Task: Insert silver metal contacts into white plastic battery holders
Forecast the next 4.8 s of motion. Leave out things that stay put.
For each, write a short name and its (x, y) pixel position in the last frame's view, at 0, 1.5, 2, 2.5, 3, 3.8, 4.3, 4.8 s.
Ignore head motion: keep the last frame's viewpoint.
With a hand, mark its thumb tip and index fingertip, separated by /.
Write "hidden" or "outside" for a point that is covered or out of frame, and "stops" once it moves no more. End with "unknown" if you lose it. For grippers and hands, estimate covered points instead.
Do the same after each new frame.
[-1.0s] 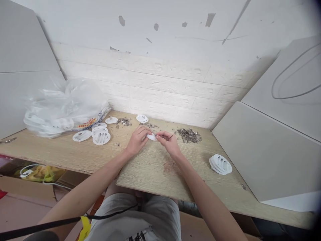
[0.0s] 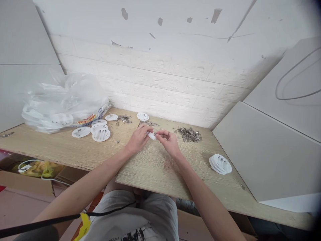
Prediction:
white round plastic battery holder: (151, 135) (153, 136) (153, 137) (153, 137) (154, 142) stops
thin metal hand tool: (168, 136) (171, 134) (169, 134) (175, 130) (170, 135) (170, 133) (167, 135) (163, 138)
left hand: (150, 134)/(153, 132) (151, 133)/(154, 133) (152, 134)/(154, 134) (150, 134)/(154, 134) (153, 140)/(154, 137) (156, 136)/(154, 138) (155, 136)/(153, 136) (157, 149)/(157, 135)
right hand: (156, 135)/(155, 134) (155, 136)/(156, 137) (156, 137)/(156, 137) (160, 134)/(160, 134) (162, 133)/(162, 133) (156, 137)/(156, 136) (158, 137)/(157, 136) (159, 139)/(155, 137)

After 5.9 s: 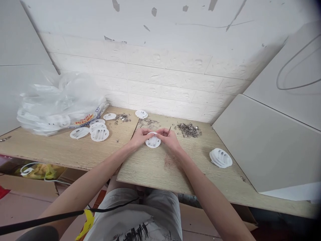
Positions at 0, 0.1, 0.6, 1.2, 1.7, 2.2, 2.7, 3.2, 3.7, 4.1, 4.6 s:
white round plastic battery holder: (153, 140) (153, 140) (152, 141) (156, 132) (152, 130) (155, 135) (155, 134) (154, 142) (155, 146) stops
thin metal hand tool: (169, 131) (168, 131) (167, 132) (167, 138) (164, 135) (162, 129) (162, 140) (161, 136) (159, 132) (159, 132) (156, 135)
left hand: (157, 134)/(156, 134) (157, 135)/(156, 134) (154, 138)/(153, 136) (154, 128)/(158, 126) (152, 125)/(155, 128) (157, 135)/(157, 129) (155, 135)/(154, 135) (156, 137)/(155, 137) (156, 143)/(155, 143) stops
right hand: (154, 135)/(156, 133) (154, 135)/(155, 134) (153, 136)/(154, 134) (159, 130)/(159, 130) (160, 133)/(158, 137) (158, 132)/(159, 133) (159, 134)/(160, 138) (158, 139)/(157, 136) (158, 144)/(159, 143) stops

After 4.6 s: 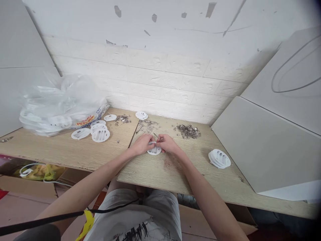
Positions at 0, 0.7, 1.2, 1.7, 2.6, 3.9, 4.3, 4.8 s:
white round plastic battery holder: (154, 149) (160, 144) stops
white round plastic battery holder: (101, 135) (103, 134) (104, 136) (121, 133) (145, 139) (148, 142) (147, 140) (147, 140)
thin metal hand tool: (156, 136) hidden hidden (175, 128) (168, 132) (158, 129) (154, 133) (155, 137)
left hand: (155, 145)/(153, 144) (114, 136)/(115, 133) (109, 140)/(107, 135) (124, 137)/(122, 126) (142, 142)/(149, 130) (147, 139)/(148, 137) stops
right hand: (157, 146)/(158, 143) (164, 135)/(168, 143) (179, 134)/(178, 134) (173, 130)/(172, 130) (167, 135)/(166, 135) (154, 136)/(154, 137) (151, 138)/(153, 140) (151, 139)/(151, 141)

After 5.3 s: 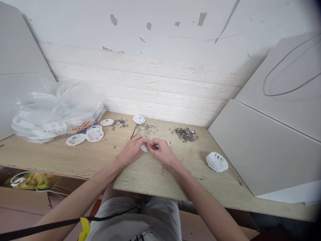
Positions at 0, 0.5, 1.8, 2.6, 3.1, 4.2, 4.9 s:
white round plastic battery holder: (144, 147) (144, 146) (145, 146) (152, 140) (155, 145) stops
thin metal hand tool: (153, 146) (153, 147) (149, 139) (163, 131) (158, 137) stops
left hand: (145, 145)/(148, 143) (145, 147)/(146, 136) (147, 145)/(149, 143) (153, 139)/(155, 136) (156, 141)/(156, 141) stops
right hand: (149, 148)/(151, 151) (147, 150)/(150, 152) (148, 146)/(148, 144) (158, 136)/(159, 135) (156, 140)/(157, 142) (155, 139)/(155, 140) (154, 139)/(155, 140)

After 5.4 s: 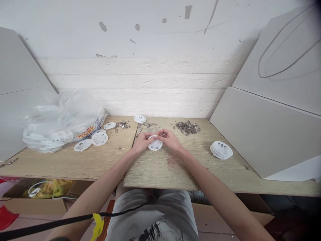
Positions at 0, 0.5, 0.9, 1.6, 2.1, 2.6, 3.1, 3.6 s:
white round plastic battery holder: (163, 141) (163, 141) (163, 141) (163, 141) (163, 141) (163, 141) (163, 141) (175, 142)
white round plastic battery holder: (155, 143) (156, 136) (152, 133) (151, 136) (151, 134) (151, 134) (154, 138) (151, 136)
thin metal hand tool: (158, 131) (163, 126) (162, 130) (163, 136) (165, 135) (165, 135) (160, 127) hidden
left hand: (158, 137)/(158, 138) (154, 132)/(156, 129) (149, 127)/(153, 128) (151, 129)/(153, 132) (150, 128)/(152, 131) (150, 128)/(152, 130) (155, 134)/(153, 131) (152, 131)/(150, 130)
right hand: (156, 137)/(158, 135) (159, 133)/(161, 133) (160, 133)/(157, 131) (160, 136)/(158, 141) (161, 135)/(160, 140) (160, 135)/(160, 140) (157, 132)/(157, 131) (164, 128)/(165, 134)

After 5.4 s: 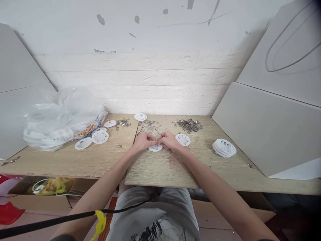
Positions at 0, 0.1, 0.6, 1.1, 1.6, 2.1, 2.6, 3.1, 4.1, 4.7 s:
thin metal hand tool: (157, 132) (158, 131) (158, 136) (159, 134) (159, 133) (165, 129) (170, 126) (170, 127) (166, 127) (157, 131)
left hand: (156, 143)/(156, 143) (156, 143)/(156, 143) (155, 143)/(155, 143) (157, 140)/(156, 140) (156, 138)/(156, 140) (155, 138)/(156, 139) (150, 136)/(152, 132) (150, 133)/(150, 135) (148, 130)/(149, 132) (157, 133)/(151, 127)
right hand: (158, 142)/(160, 141) (158, 143)/(159, 142) (159, 144)/(159, 142) (159, 142)/(159, 139) (159, 136)/(160, 140) (181, 129)/(179, 129) (174, 129)/(173, 130) (173, 130)/(172, 131) (170, 129)/(168, 131) (156, 134)/(157, 135)

